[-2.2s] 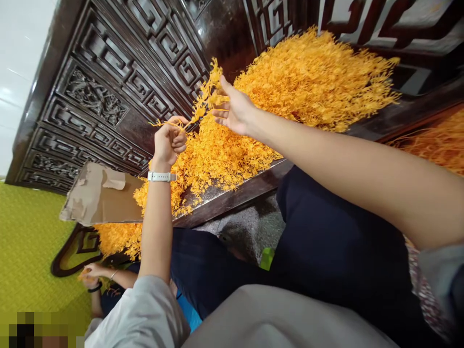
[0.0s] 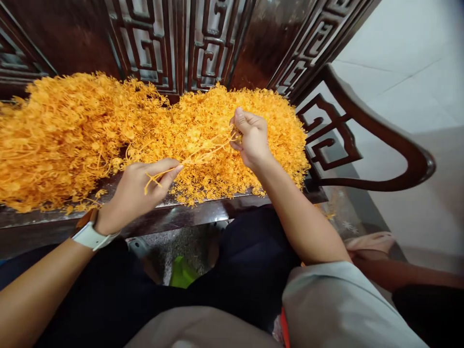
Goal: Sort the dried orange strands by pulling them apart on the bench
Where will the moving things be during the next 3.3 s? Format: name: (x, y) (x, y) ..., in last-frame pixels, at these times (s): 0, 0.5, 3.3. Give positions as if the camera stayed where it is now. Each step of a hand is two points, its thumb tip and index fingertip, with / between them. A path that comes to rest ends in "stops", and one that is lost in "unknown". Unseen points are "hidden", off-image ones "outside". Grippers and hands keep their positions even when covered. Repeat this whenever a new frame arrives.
orange branching sprig: (197, 155) (173, 166) (122, 145)
left hand: (178, 172)/(181, 170) (163, 180)/(165, 174) (117, 156)/(110, 162)
right hand: (236, 101)/(230, 127) (271, 107)/(272, 111) (270, 113)/(267, 119)

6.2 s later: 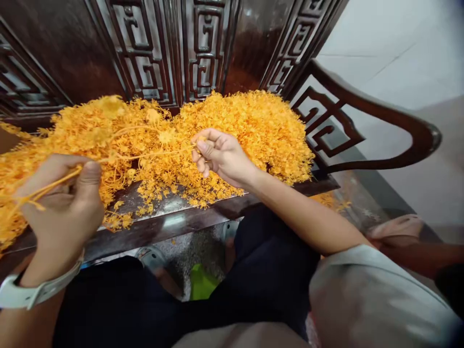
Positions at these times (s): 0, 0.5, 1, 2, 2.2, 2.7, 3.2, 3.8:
orange branching sprig: (120, 155) (160, 155) (198, 183) (177, 189) (184, 186) (185, 164) (203, 175) (184, 183)
left hand: (115, 175)/(111, 176) (152, 163)/(152, 170) (190, 182)/(186, 190) (191, 179)/(177, 191) (188, 174)/(183, 186) (187, 171)/(183, 187) (200, 183)/(194, 197) (186, 174)/(180, 188)
right hand: (190, 139)/(193, 142) (236, 118)/(235, 104) (200, 167)/(208, 172) (270, 78)/(268, 103) (257, 91)/(254, 115) (206, 120)/(194, 140) (218, 102)/(205, 128) (328, 23)/(293, 68)

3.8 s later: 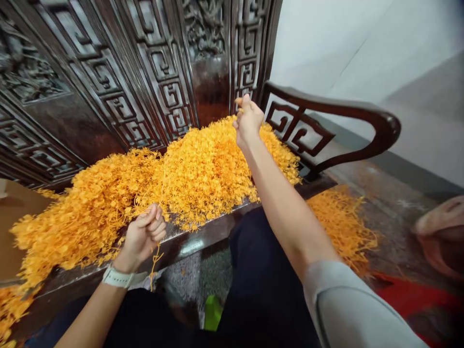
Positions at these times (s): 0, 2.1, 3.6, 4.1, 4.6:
orange branching sprig: (160, 213) (136, 246) hidden hidden (298, 221)
left hand: (160, 205)/(157, 217) (130, 232)/(154, 225) unknown
right hand: (235, 81)/(231, 106) (188, 164)/(191, 169) unknown

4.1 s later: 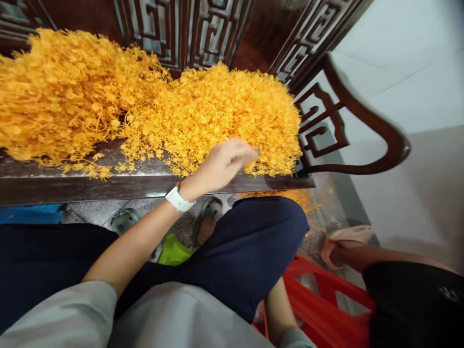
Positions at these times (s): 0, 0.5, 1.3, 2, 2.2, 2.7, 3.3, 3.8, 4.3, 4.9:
orange leafy sprig: hidden hidden hidden (146, 45) outside outside (197, 109) (173, 139) (177, 142) (179, 124)
left hand: (249, 171)/(248, 175) (151, 104)/(146, 100) (109, 107)/(86, 68) (116, 102)/(82, 63) (118, 100)/(86, 71) (147, 92)/(138, 52) (172, 123)/(189, 113) (166, 138)/(180, 136) (165, 143)/(163, 150) (168, 132)/(164, 143)

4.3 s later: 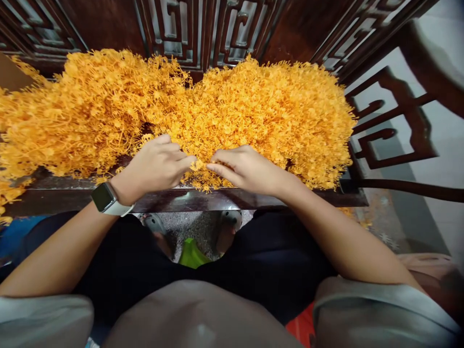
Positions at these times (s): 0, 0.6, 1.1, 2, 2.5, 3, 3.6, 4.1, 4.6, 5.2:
orange leafy sprig: (197, 166) (200, 152) (169, 138) (180, 174) (142, 146) (172, 148) (186, 155) (184, 166) (168, 161) (167, 149)
left hand: (184, 166)/(182, 172) (187, 159)/(183, 170) (174, 139)/(170, 155) (208, 160)/(178, 174) (160, 121)/(127, 140) (177, 118)/(178, 141) (197, 142)/(197, 137) (205, 149)/(193, 163) (182, 139)/(177, 154) (178, 131)/(173, 133)
right hand: (207, 170)/(219, 176) (224, 132)/(238, 157) (182, 147)/(201, 149) (198, 178)/(214, 178) (238, 139)/(259, 143) unknown

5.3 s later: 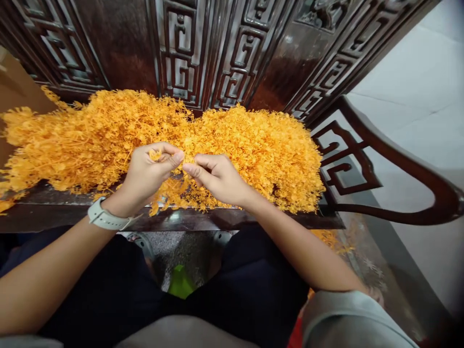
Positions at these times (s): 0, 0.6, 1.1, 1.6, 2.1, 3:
orange leafy sprig: (176, 169) (159, 165) (181, 176) (188, 187) (184, 195) (185, 186)
left hand: (191, 157)/(182, 161) (166, 133)/(152, 145) (200, 164)/(191, 164) (210, 183)/(201, 186) (201, 182)/(202, 160) (201, 168)/(195, 172)
right hand: (182, 168)/(200, 182) (203, 175)/(207, 178) (254, 129)/(249, 133) (222, 144)/(223, 153) (237, 132)/(235, 132) (276, 104)/(269, 115)

